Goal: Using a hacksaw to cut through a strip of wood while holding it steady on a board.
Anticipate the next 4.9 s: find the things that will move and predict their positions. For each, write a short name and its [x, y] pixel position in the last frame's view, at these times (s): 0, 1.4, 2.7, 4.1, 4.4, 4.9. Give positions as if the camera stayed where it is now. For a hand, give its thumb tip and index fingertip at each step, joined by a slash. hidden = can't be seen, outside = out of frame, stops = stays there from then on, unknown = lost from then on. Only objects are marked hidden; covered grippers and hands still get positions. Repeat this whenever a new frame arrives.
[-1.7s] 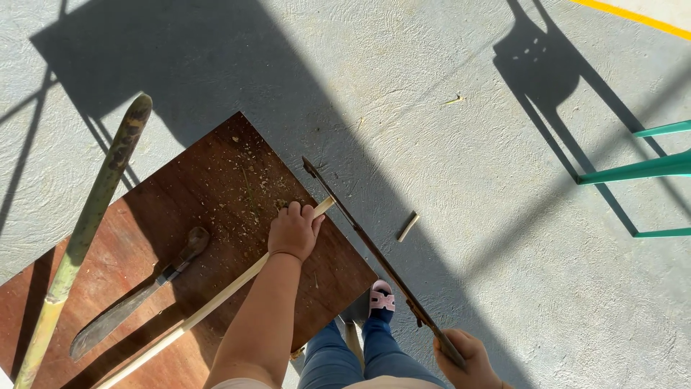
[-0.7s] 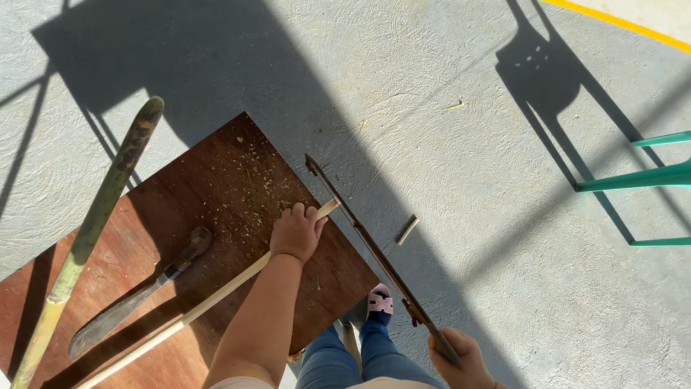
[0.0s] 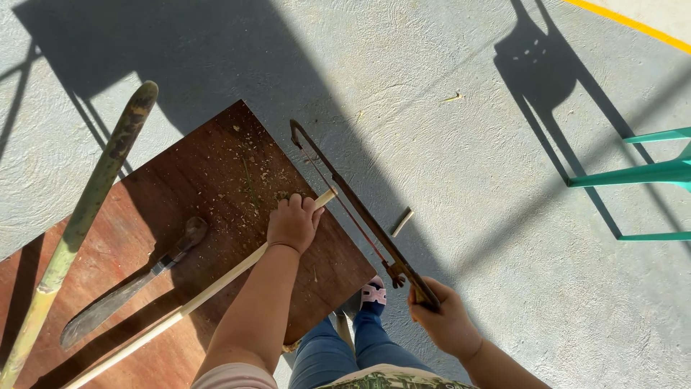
hacksaw: [363, 216] [354, 209] [370, 222] [363, 226] [337, 204] [323, 188]
long pale wood strip: [209, 292] [207, 290] [197, 287] [192, 284] [190, 289] [184, 297]
right hand: [409, 308]/[410, 303] [398, 299]/[402, 300] [426, 313]/[430, 311] [415, 321]/[418, 320] [383, 293]/[387, 291] [370, 279]/[372, 275]

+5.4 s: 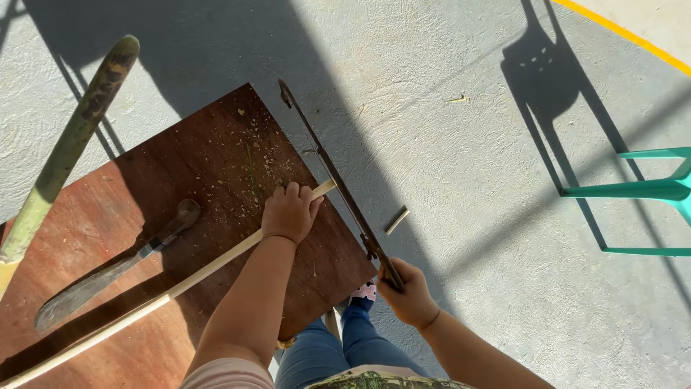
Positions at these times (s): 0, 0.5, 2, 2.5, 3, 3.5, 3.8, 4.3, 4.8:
hacksaw: [340, 186] [332, 180] [361, 202] [374, 230] [380, 238] [378, 223] [381, 232] [350, 206] [344, 200]
long pale wood strip: [188, 283] [183, 280] [186, 282] [196, 287] [195, 282] [197, 271] [199, 285] [201, 276] [202, 276]
right hand: [382, 287]/[386, 284] [373, 269]/[374, 268] [410, 297]/[413, 293] [420, 321]/[423, 319] [434, 337]/[438, 334] [440, 321]/[443, 316] [440, 331]/[444, 329] [402, 302]/[407, 299] [395, 289]/[401, 288]

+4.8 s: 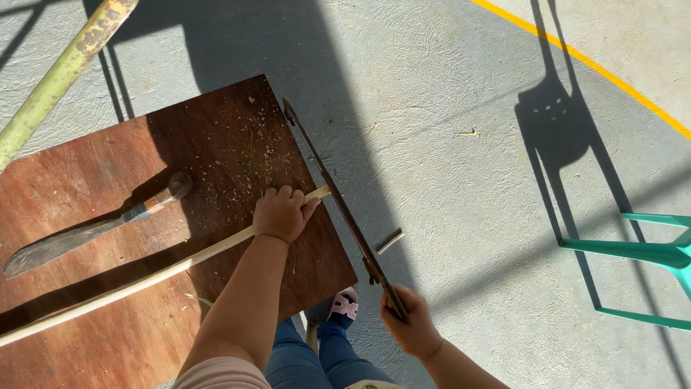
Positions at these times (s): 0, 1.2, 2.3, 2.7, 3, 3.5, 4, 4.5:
hacksaw: [344, 212] [371, 232] [351, 207] [351, 198] [350, 200] [355, 203] [365, 218] [342, 196]
left hand: [315, 199]/[295, 205] [320, 197]/[301, 200] [319, 197]/[297, 200] [316, 189]/[296, 196] [298, 181]/[286, 195] [280, 199]/[243, 192] [275, 195]/[264, 209] [269, 197]/[260, 205]
right hand: [380, 310]/[386, 310] [407, 343]/[412, 341] [384, 313]/[387, 309] [382, 307]/[385, 303] [383, 305]/[386, 301] [386, 312]/[389, 307] [400, 327]/[403, 325] [377, 302]/[382, 301]

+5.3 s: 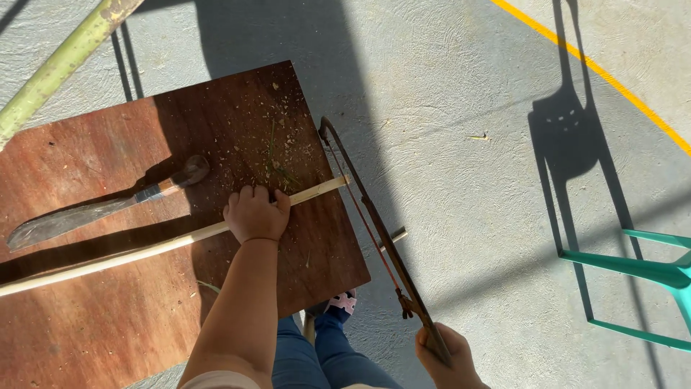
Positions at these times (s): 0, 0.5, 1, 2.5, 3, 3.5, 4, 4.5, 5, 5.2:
hacksaw: [381, 238] [379, 230] [374, 235] [386, 250] [378, 239] [363, 210] [354, 180] [347, 177] [352, 165] [363, 201]
long pale wood strip: [192, 238] [194, 247] [194, 257] [191, 242] [187, 236] stops
left hand: [275, 193]/[264, 201] [332, 184]/[312, 182] [332, 178]/[314, 181] [334, 183]/[316, 183] [335, 182]/[316, 182] [333, 184]/[315, 185] [334, 181]/[315, 183] stops
right hand: [415, 343]/[419, 343] [416, 342]/[418, 340] [407, 352]/[411, 349] [419, 360]/[422, 359] [405, 352]/[410, 350] [390, 318]/[395, 316] [377, 289]/[380, 287] [372, 279]/[376, 278] [373, 272]/[376, 267] [389, 312]/[393, 310]

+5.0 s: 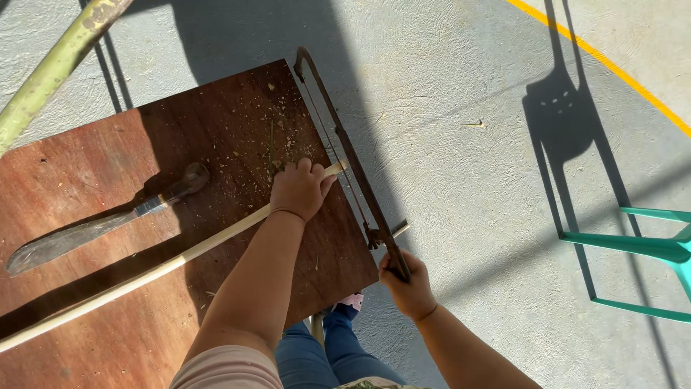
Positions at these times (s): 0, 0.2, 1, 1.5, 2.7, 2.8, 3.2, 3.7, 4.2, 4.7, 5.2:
hacksaw: [352, 166] [365, 202] [351, 200] [370, 223] [338, 153] [341, 173] [352, 169] [353, 214] [365, 182] stops
long pale wood strip: [185, 257] [188, 255] [184, 281] [180, 259] [176, 258] [174, 259] [182, 265] [175, 273] [166, 242] [162, 252] [162, 251]
left hand: [334, 182]/[316, 182] [334, 182]/[315, 183] [331, 174]/[311, 180] [330, 179]/[311, 182] [327, 181]/[309, 180] [327, 180]/[309, 183] [326, 179]/[308, 183] [325, 175]/[306, 180] [329, 183]/[312, 180] [281, 204]/[272, 192] [286, 201]/[271, 194]
right hand: [381, 273]/[383, 268] [399, 312]/[404, 310] [385, 305]/[389, 302] [408, 324]/[409, 322] [374, 249]/[374, 246] [377, 275]/[380, 273] [389, 264]/[390, 261] [384, 319]/[387, 318] [396, 286]/[399, 280] [397, 279]/[398, 273] [399, 286]/[400, 280]

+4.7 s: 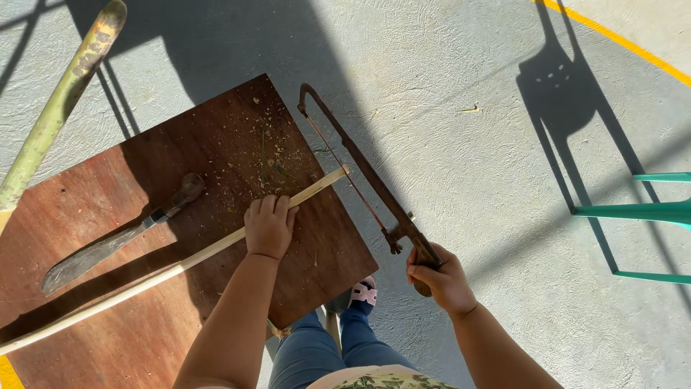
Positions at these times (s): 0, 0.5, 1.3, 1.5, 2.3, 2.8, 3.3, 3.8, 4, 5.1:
hacksaw: [368, 179] [371, 180] [358, 173] [358, 174] [366, 202] [372, 199] [368, 194] [374, 210] [358, 186] [365, 212]
long pale wood strip: [190, 261] [190, 261] [192, 277] [193, 273] [195, 257] [198, 255] [198, 252] stops
left hand: [294, 208]/[285, 198] [298, 205]/[284, 199] [295, 206]/[283, 202] [300, 203]/[291, 196] [328, 179]/[321, 167] [330, 179]/[322, 167] [328, 178]/[321, 167] [328, 179]/[321, 171] [327, 179]/[320, 170] [324, 174]/[316, 166]
right hand: [411, 268]/[411, 263] [413, 275]/[413, 269] [400, 270]/[401, 266] [399, 271]/[401, 267] [407, 297]/[408, 295] [409, 296]/[411, 294] [405, 291]/[406, 289] [409, 308]/[412, 306] [395, 284]/[397, 283] [397, 312]/[401, 309]

